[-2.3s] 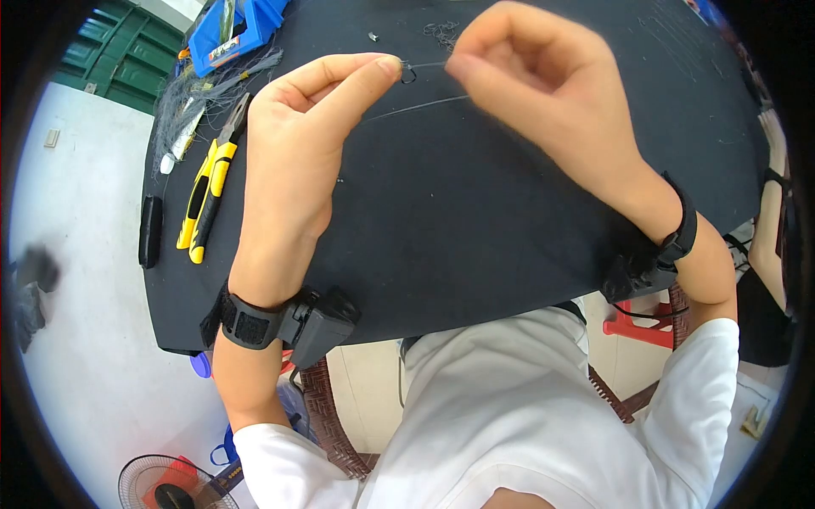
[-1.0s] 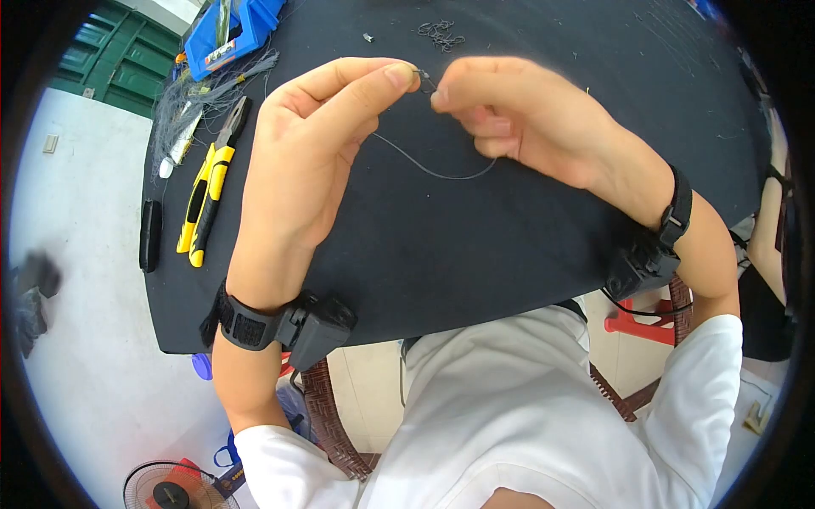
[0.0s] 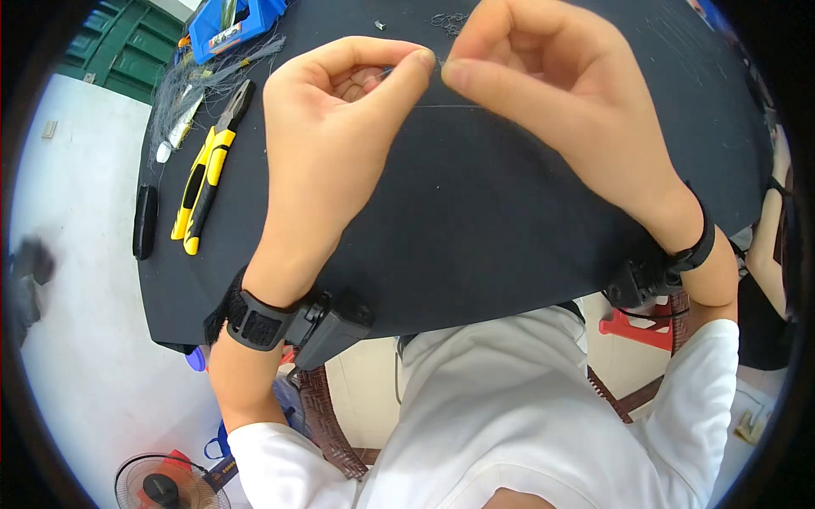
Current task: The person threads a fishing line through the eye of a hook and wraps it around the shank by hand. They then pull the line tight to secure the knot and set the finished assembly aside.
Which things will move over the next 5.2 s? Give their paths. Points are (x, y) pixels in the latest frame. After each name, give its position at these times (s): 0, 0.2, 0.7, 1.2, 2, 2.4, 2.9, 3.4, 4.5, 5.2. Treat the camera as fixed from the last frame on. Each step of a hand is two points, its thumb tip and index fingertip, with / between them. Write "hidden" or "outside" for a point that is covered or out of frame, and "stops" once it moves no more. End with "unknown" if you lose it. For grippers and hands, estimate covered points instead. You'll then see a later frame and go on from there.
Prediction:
small dark fishing hook: (455, 78) (457, 81) (472, 93) (443, 57) (435, 62) (470, 89) (462, 71) (427, 53) (439, 50) (491, 101)
thin gray fishing line: (448, 106) (480, 110) (496, 108) (450, 131) (437, 111) (490, 103) (457, 120) (420, 117) (445, 132) (500, 109)
left hand: (425, 61)/(421, 60) (439, 74)/(432, 76) (447, 90)/(442, 73) (412, 56)/(432, 53) (421, 60)/(416, 62) (446, 89)/(444, 74) (429, 65)/(441, 50) (412, 52)/(412, 51) (417, 50)/(420, 42) (463, 99)/(460, 83)
right hand: (464, 73)/(464, 77) (463, 45)/(457, 57) (478, 21)/(467, 39) (478, 77)/(463, 93) (456, 89)/(462, 91) (489, 11)/(477, 25) (470, 66)/(457, 78) (444, 98)/(449, 101) (457, 95)/(460, 104) (476, 27)/(478, 34)

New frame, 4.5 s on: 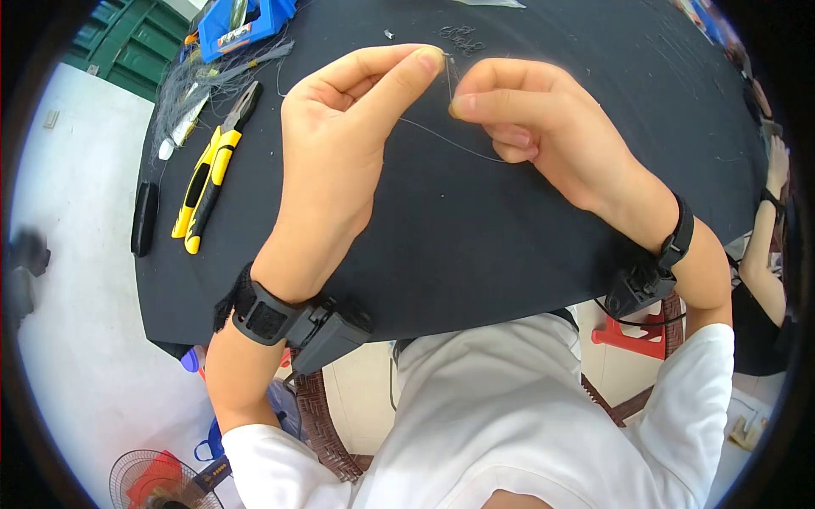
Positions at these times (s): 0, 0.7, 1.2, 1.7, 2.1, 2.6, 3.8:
small dark fishing hook: (451, 64) (496, 114) (475, 85) (448, 67) (485, 92) (478, 81) (489, 86)
thin gray fishing line: (452, 143) (505, 122) (471, 160) (452, 144) (498, 102) (477, 122) (490, 105)
left hand: (430, 63)/(432, 54) (471, 111)/(468, 96) (448, 86)/(451, 66) (431, 64)/(431, 59) (464, 95)/(463, 81) (451, 85)/(454, 67) (461, 90)/(463, 69)
right hand: (465, 107)/(467, 116) (487, 44)/(488, 50) (477, 90)/(473, 106) (466, 111)/(468, 118) (482, 53)/(483, 55) (474, 71)/(474, 88) (480, 42)/(471, 48)

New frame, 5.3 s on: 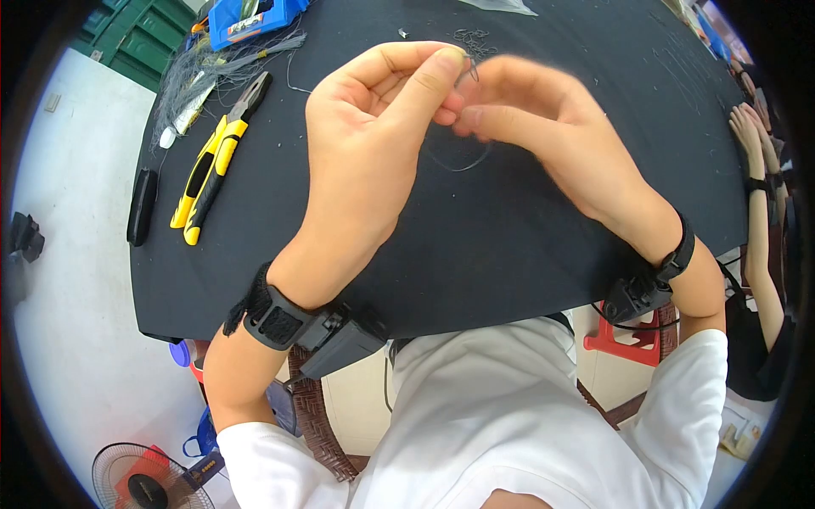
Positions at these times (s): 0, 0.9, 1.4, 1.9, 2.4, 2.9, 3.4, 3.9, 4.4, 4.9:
thin gray fishing line: (458, 169) (483, 59) (489, 47) (505, 24) (545, 31) (539, 34) (541, 39) (552, 33) (565, 29) (558, 27)
left hand: (453, 57)/(461, 54) (458, 65)/(458, 48) (434, 51)/(437, 45) (406, 39)/(409, 31) (404, 36)/(409, 32) (406, 39)/(412, 31) (413, 43)/(417, 39) (389, 36)/(405, 33) (371, 30)/(388, 28) (376, 21)/(387, 10)
right hand: (475, 117)/(464, 101) (526, 70)/(533, 63) (547, 56)/(553, 51) (604, 34)/(607, 35) (667, 65)/(669, 69) (658, 67)/(662, 70) (655, 70)/(659, 72) (683, 82)/(675, 70) (706, 93)/(702, 90) (694, 98)/(691, 101)

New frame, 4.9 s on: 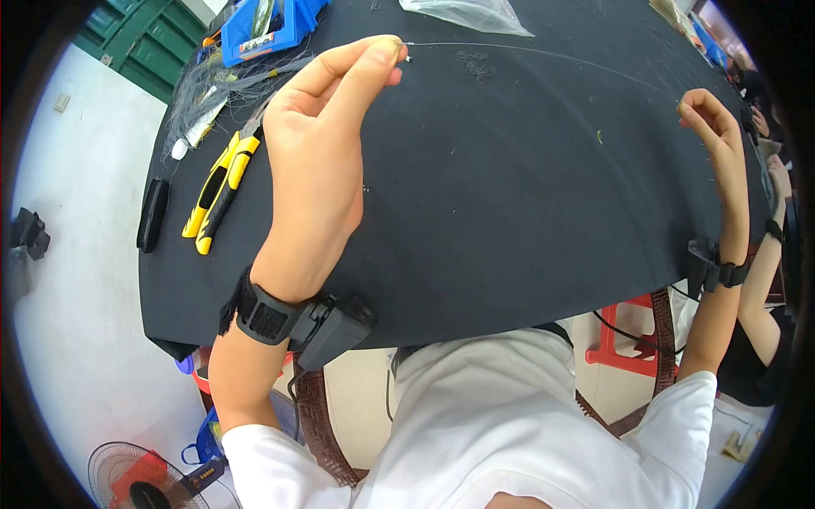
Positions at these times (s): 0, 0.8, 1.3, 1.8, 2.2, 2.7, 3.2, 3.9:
small dark fishing hook: hidden (484, 69) (493, 79) (495, 88) (499, 93) (505, 99) (502, 98) hidden
thin gray fishing line: (550, 52) (499, 158) (495, 156) (491, 159) (507, 213) (500, 210) (512, 205) (522, 206)
left hand: (384, 55)/(393, 43) (434, 79)/(448, 52) (453, 79)/(469, 53) (468, 95)/(474, 72) (478, 113)/(486, 89) (483, 104)/(486, 88) (478, 103)/(480, 90) (487, 105)/(484, 90)
right hand: (684, 110)/(682, 113) (563, 82)/(514, 64) (531, 99)/(523, 80) (526, 103)/(522, 84) (535, 123)/(524, 106) (545, 106)/(566, 138) (543, 109)/(552, 128) (528, 118)/(515, 99)

